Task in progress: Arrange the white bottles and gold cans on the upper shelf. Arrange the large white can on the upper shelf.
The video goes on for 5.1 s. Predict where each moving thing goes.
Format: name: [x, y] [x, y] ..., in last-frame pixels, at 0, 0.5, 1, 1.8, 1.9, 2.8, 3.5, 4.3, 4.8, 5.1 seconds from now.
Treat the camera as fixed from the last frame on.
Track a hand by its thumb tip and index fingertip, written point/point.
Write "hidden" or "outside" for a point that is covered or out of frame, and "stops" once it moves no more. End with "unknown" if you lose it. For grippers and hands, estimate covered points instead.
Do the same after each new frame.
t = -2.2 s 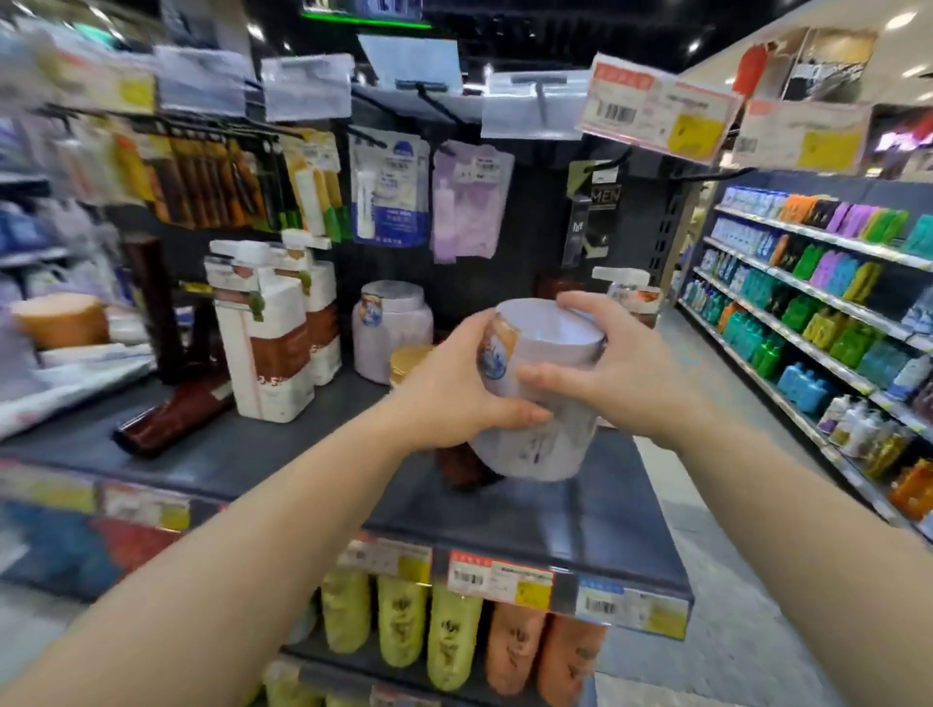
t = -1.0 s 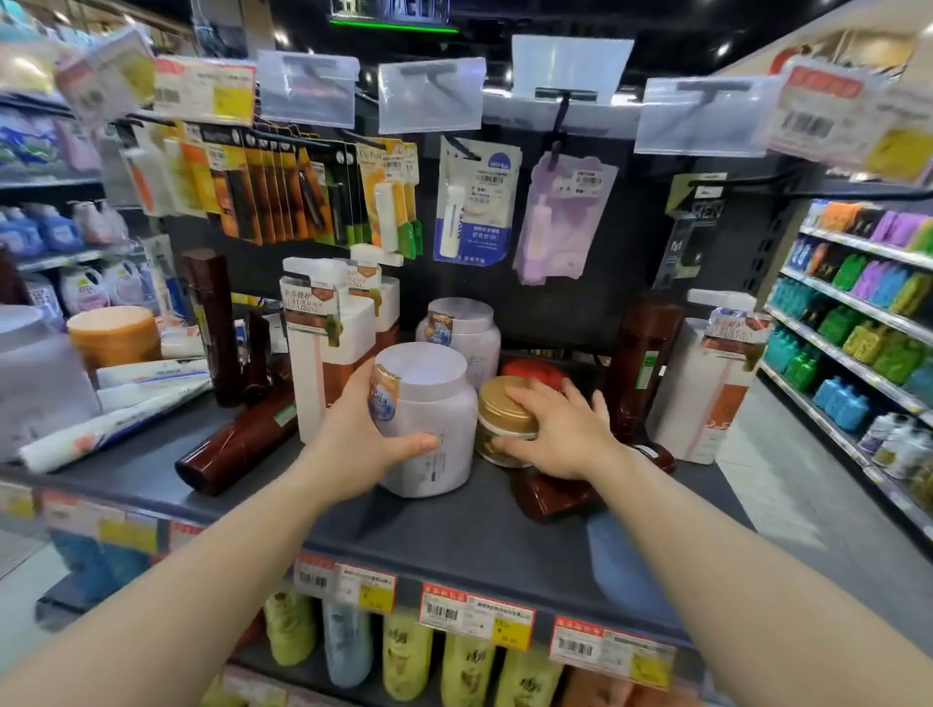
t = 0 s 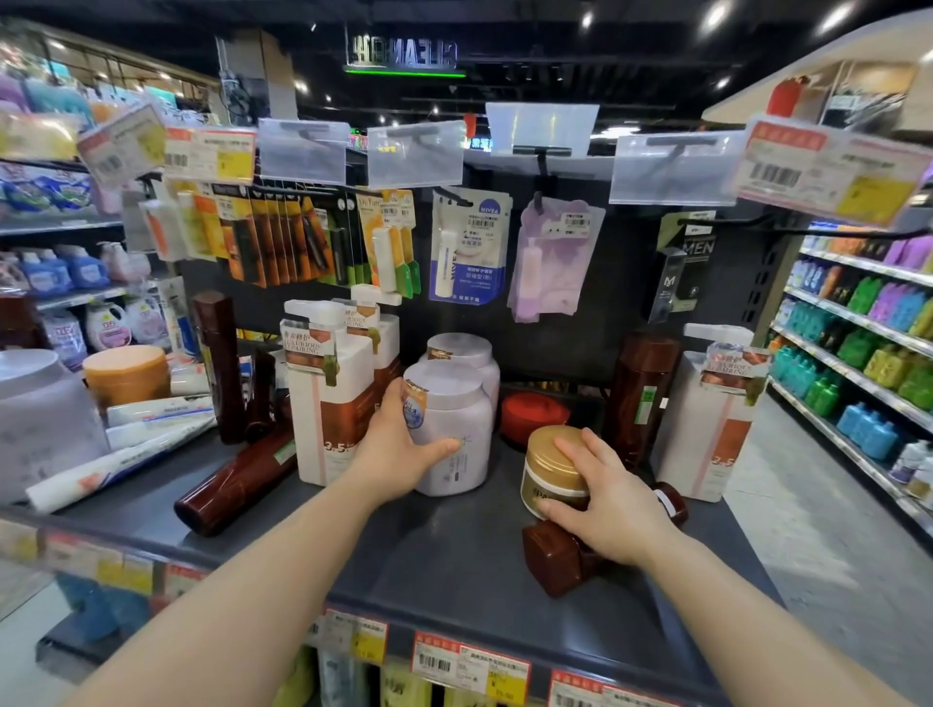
large white jar: [449, 427] [447, 429] [433, 427] [444, 425] [447, 429] [437, 402] stops
large white jar: [41, 423] [41, 423] [41, 423] [41, 423] [41, 423] [41, 423] [21, 378] [405, 484] [407, 486] [397, 483]
left hand: [461, 441]/[412, 374] [452, 441]/[405, 373] [441, 438]/[389, 370] [452, 454]/[401, 382] [449, 453]/[403, 383] outside outside/[2, 329] [389, 526]/[378, 414] [400, 526]/[374, 419] [388, 480]/[360, 358]
right hand: [538, 501]/[557, 433] [539, 505]/[557, 435] [532, 504]/[549, 434] [524, 480]/[548, 429] [498, 477]/[519, 435] [7, 457]/[101, 357] outside/[65, 334] [370, 527]/[450, 432] [372, 523]/[440, 426] [381, 523]/[458, 406]

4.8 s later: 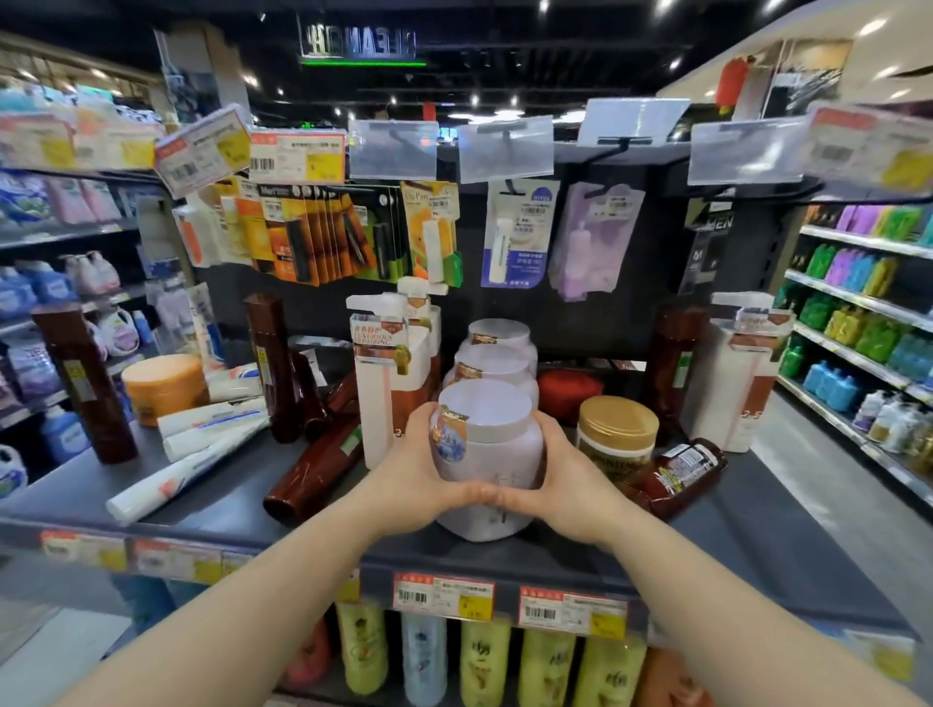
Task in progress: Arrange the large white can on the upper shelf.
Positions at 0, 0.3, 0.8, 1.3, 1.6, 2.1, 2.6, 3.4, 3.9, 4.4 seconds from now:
white pump bottle: [741, 376] [741, 376] [741, 376] [741, 376] [736, 376] [762, 393] [763, 441] [351, 445] [371, 433] [384, 431]
left hand: [500, 493]/[448, 401] [491, 450]/[435, 344] [651, 393]/[615, 342] [770, 411]/[707, 359] [768, 410]/[696, 356] [796, 397]/[756, 359] [807, 456]/[756, 400] [340, 457]/[342, 408] [370, 486]/[368, 406] [373, 479]/[360, 399]
right hand: [477, 491]/[513, 402] [484, 490]/[526, 382] [626, 439]/[662, 376] [762, 421]/[787, 362] [743, 409]/[738, 345] [766, 412]/[775, 357] [776, 492]/[773, 390] [322, 467]/[355, 392] [361, 427]/[387, 356] [376, 426]/[389, 357]

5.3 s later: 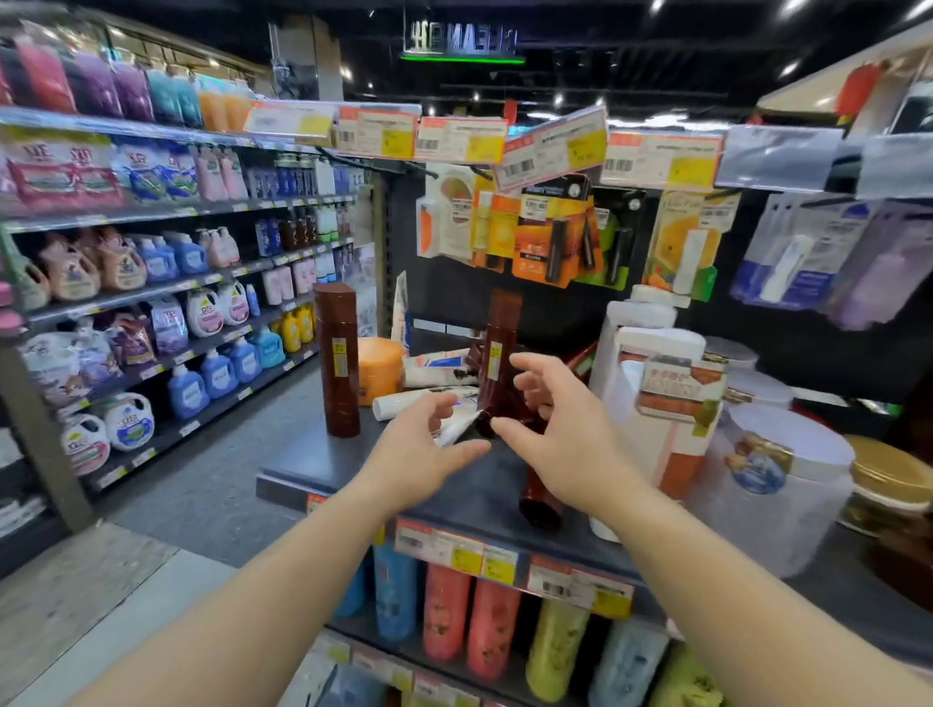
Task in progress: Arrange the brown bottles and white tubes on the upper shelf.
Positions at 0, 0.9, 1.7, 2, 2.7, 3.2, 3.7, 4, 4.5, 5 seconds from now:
white tube: [458, 424] [411, 447] [367, 445] [369, 456] [365, 444] stops
brown bottle with yellow sticker: [338, 360] [338, 360] [338, 360] [338, 360] [345, 354] [400, 331] [465, 388] [466, 387] [469, 398] [469, 398]
left hand: [487, 442]/[457, 391] [389, 468]/[408, 425] [343, 451]/[335, 421] [337, 394]/[304, 355] [350, 390]/[346, 351] [404, 383]/[401, 340] [470, 429]/[466, 378] [474, 430]/[464, 379] [371, 378]/[343, 333] [381, 382]/[369, 336]
right hand: [492, 419]/[506, 353] [422, 441]/[446, 402] [393, 450]/[401, 414] [385, 449]/[397, 417] [350, 441]/[376, 409] [370, 402]/[389, 362] [481, 443]/[495, 401] [466, 441]/[482, 398] [475, 453]/[494, 411] [438, 437]/[477, 399]

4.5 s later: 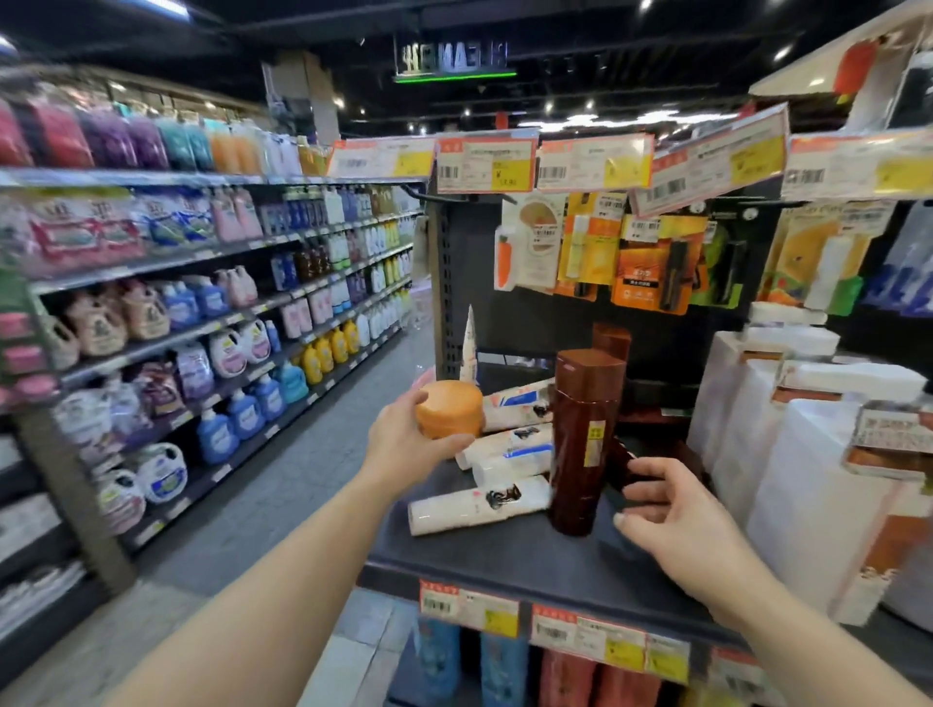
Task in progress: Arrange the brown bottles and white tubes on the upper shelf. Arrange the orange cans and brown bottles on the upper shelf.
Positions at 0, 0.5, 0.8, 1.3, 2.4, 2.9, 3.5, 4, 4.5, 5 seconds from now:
orange jar: [449, 413] [448, 414] [453, 413] [467, 448] outside outside outside outside stops
left hand: [471, 433]/[428, 383] [471, 432]/[444, 379] [472, 422]/[447, 375] [498, 476]/[462, 392] outside outside outside outside outside outside
right hand: [613, 517]/[624, 465] [567, 501]/[604, 452] [572, 492]/[615, 448] [591, 506]/[643, 438] outside outside outside outside outside outside

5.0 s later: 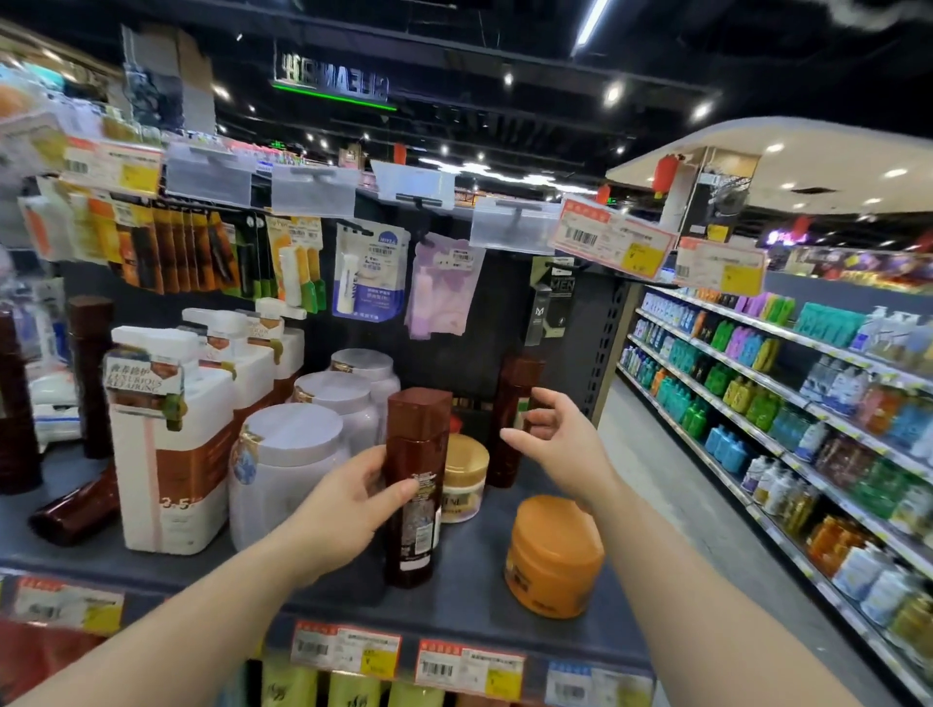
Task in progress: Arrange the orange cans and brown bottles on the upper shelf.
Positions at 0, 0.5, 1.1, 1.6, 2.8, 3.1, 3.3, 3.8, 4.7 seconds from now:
brown bottle: [415, 487] [436, 474] [435, 471] [438, 471] outside outside outside outside outside
brown bottle with green sticker: [512, 420] [512, 420] [515, 418] [536, 399] outside outside outside outside [37, 416]
left hand: [414, 481]/[422, 450] [450, 480]/[443, 444] [450, 489]/[449, 454] [455, 489]/[450, 455] outside outside outside outside outside
right hand: [500, 432]/[532, 388] [514, 415]/[552, 383] [498, 415]/[514, 397] [513, 397]/[538, 371] outside outside outside outside outside/[26, 400]

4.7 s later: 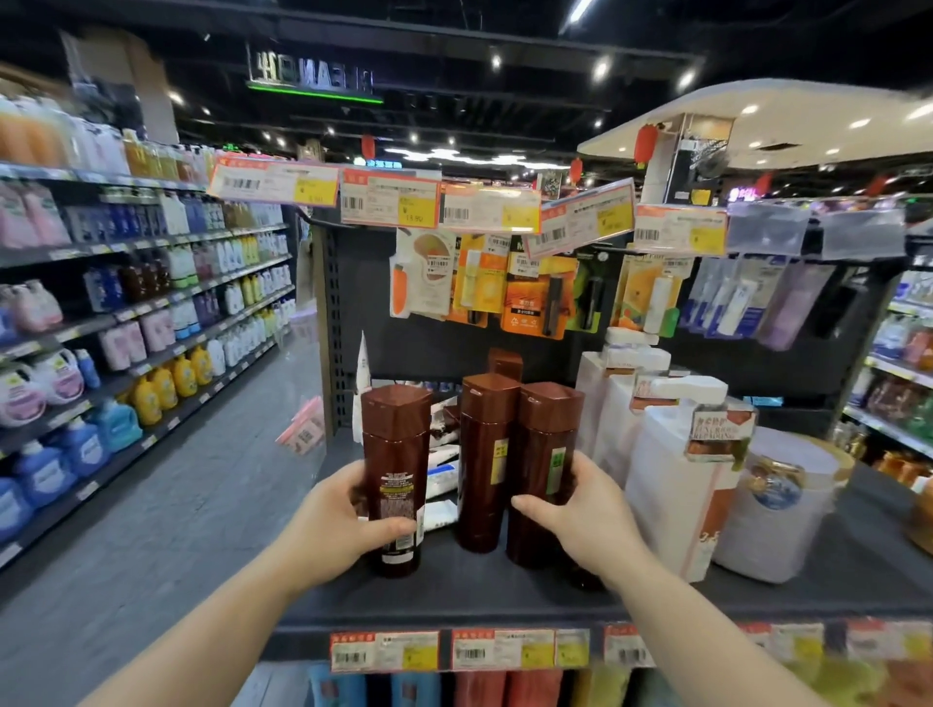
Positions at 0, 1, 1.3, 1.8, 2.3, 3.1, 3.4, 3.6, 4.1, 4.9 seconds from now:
brown bottle with green sticker: [542, 474] [545, 476] [571, 486] [523, 496] [486, 491] [466, 489] stops
left hand: [411, 532]/[404, 476] [461, 400]/[433, 326] [574, 492]/[541, 411] [531, 562]/[525, 522] [495, 544]/[481, 499] [478, 536]/[456, 487] [475, 536]/[455, 488] [478, 542]/[449, 484] [480, 575]/[452, 526] [593, 517]/[559, 482]
right hand: [513, 495]/[533, 460] [525, 465]/[546, 419] [552, 477]/[572, 430] [584, 495]/[595, 452] [562, 528]/[571, 478] [461, 518]/[449, 490] [457, 519]/[446, 489] [481, 517]/[468, 472] [554, 530]/[549, 501] [603, 555]/[605, 500]

